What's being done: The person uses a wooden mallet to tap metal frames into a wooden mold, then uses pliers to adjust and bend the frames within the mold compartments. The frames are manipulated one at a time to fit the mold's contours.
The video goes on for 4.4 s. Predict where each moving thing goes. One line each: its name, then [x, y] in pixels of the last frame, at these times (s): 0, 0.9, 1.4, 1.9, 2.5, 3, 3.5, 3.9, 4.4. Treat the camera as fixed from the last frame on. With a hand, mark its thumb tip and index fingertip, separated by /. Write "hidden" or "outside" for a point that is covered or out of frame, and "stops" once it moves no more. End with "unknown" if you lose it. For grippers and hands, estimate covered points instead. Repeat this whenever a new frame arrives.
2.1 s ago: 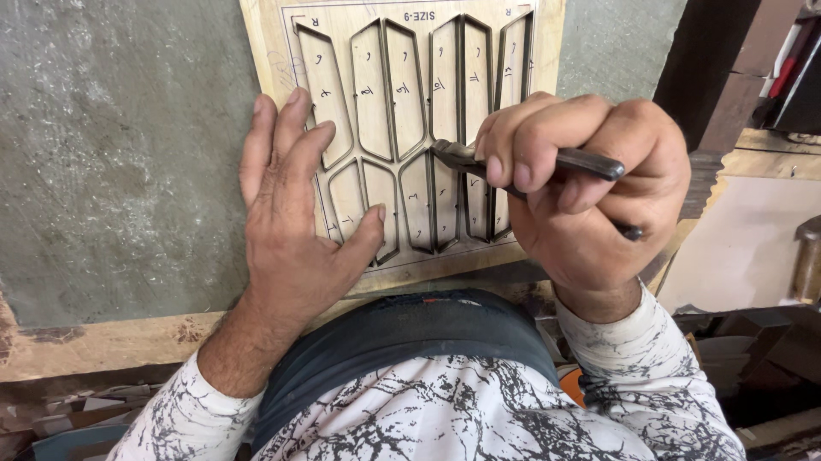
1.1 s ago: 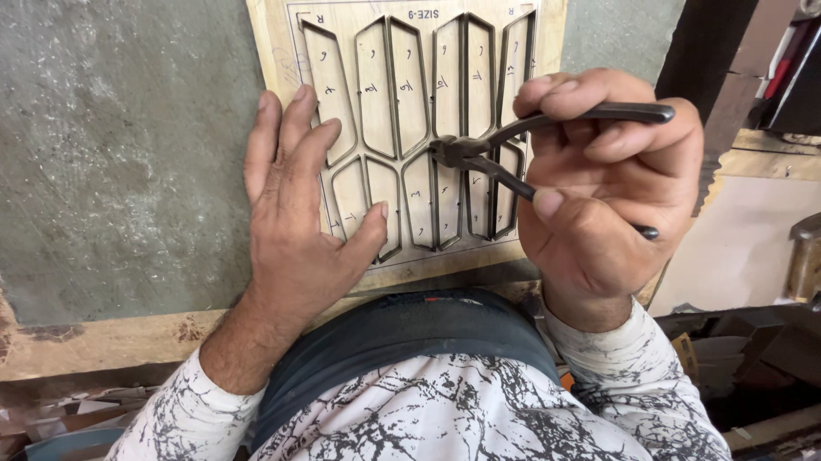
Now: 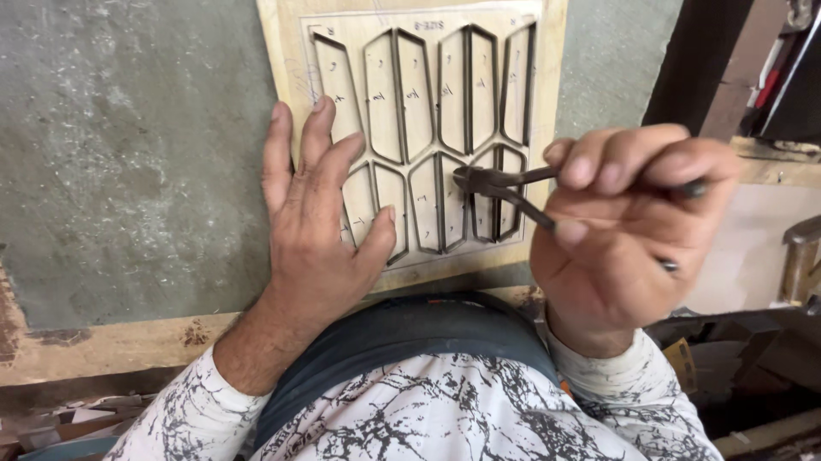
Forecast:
wooden mold board with metal frames: [421, 141] [435, 142] [438, 135] [433, 136] [439, 141] [439, 141] [430, 149] [422, 145] [421, 143]
metal pliers: [549, 197] [541, 182] [524, 184] [483, 218] [548, 227] [555, 224] [572, 184] [550, 159] [466, 209]
left hand: [378, 206]/[354, 143] [406, 213]/[390, 155] [406, 213]/[394, 150] [400, 214]/[388, 148] [399, 212]/[382, 149] [400, 213]/[383, 151] [370, 205]/[373, 117] [352, 188]/[375, 98] [355, 184]/[381, 89]
right hand: [569, 209]/[659, 167] [556, 216]/[631, 199] [526, 217]/[628, 199] [485, 258]/[536, 270] [547, 260]/[643, 275] [565, 244]/[640, 225] [621, 186]/[688, 164] [594, 171]/[680, 105] [443, 219]/[499, 207]

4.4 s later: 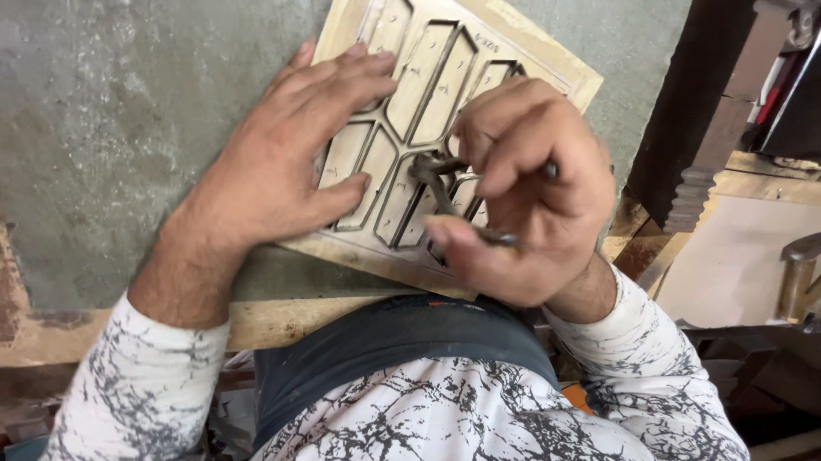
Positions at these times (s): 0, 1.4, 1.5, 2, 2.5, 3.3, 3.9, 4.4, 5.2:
wooden mold board with metal frames: [426, 138] [403, 177] [405, 177] [407, 178] [413, 152] [443, 122] [449, 113] stops
metal pliers: [470, 190] [476, 237] [466, 241] [449, 236] [621, 205] [521, 218] [573, 125] [547, 132] [582, 118]
left hand: [360, 175]/[393, 81] [350, 163]/[447, 96] [348, 162]/[447, 92] [347, 161]/[449, 94] [348, 130]/[416, 45] [405, 198]/[383, 100] [401, 192]/[390, 103] stops
right hand: [447, 200]/[501, 187] [516, 261]/[489, 261] [515, 263]/[476, 242] [497, 243]/[419, 224] [665, 207]/[729, 151] [523, 230]/[572, 209] [597, 169]/[657, 122] [574, 153]/[641, 99] [617, 135]/[725, 4]

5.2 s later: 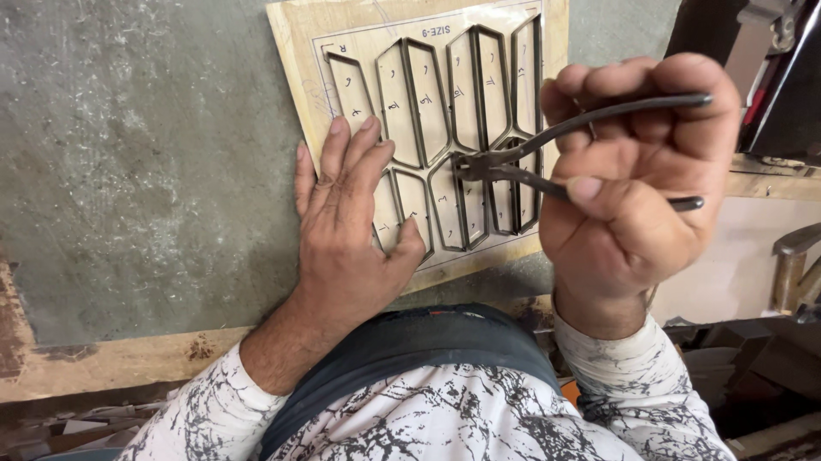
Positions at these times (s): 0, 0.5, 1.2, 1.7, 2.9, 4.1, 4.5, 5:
metal pliers: [559, 159] [485, 173] [473, 190] [447, 215] [487, 184] [475, 165] [484, 170] [554, 179]
left hand: [399, 221]/[385, 147] [403, 221]/[376, 136] stops
right hand: [591, 174]/[680, 61] [510, 203]/[574, 106] [498, 208]/[560, 142] [480, 236]/[499, 240] [509, 210]/[553, 180] [502, 179]/[567, 140] [507, 200]/[577, 151] [584, 207]/[659, 164]

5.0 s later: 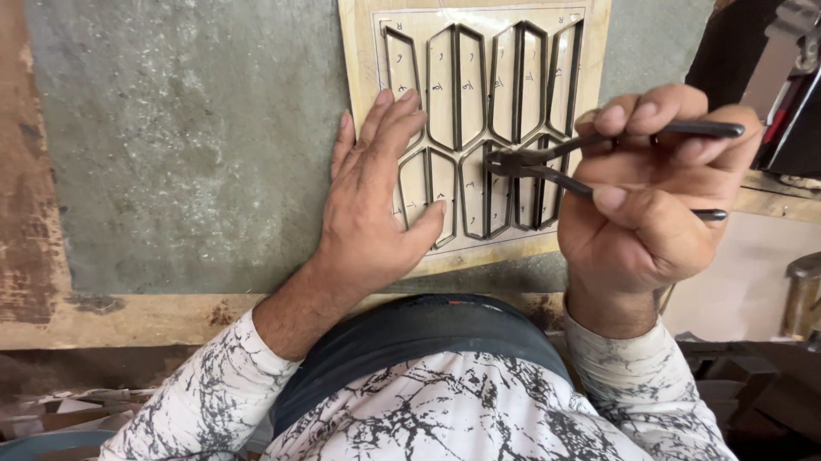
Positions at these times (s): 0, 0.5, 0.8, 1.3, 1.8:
wooden mold board with metal frames: [477, 133] [501, 142] [487, 146] [463, 165] [443, 155]
metal pliers: [585, 166] [585, 261] [537, 287] [535, 274] [524, 270]
left hand: [432, 206]/[413, 116] [411, 205]/[402, 154] [402, 203]/[390, 156] [385, 206]/[369, 169] [409, 388]/[420, 350]
right hand: [615, 191]/[692, 149] [592, 283]/[631, 286] [492, 329]/[505, 331] [465, 298]/[501, 278] [486, 408]/[454, 364]

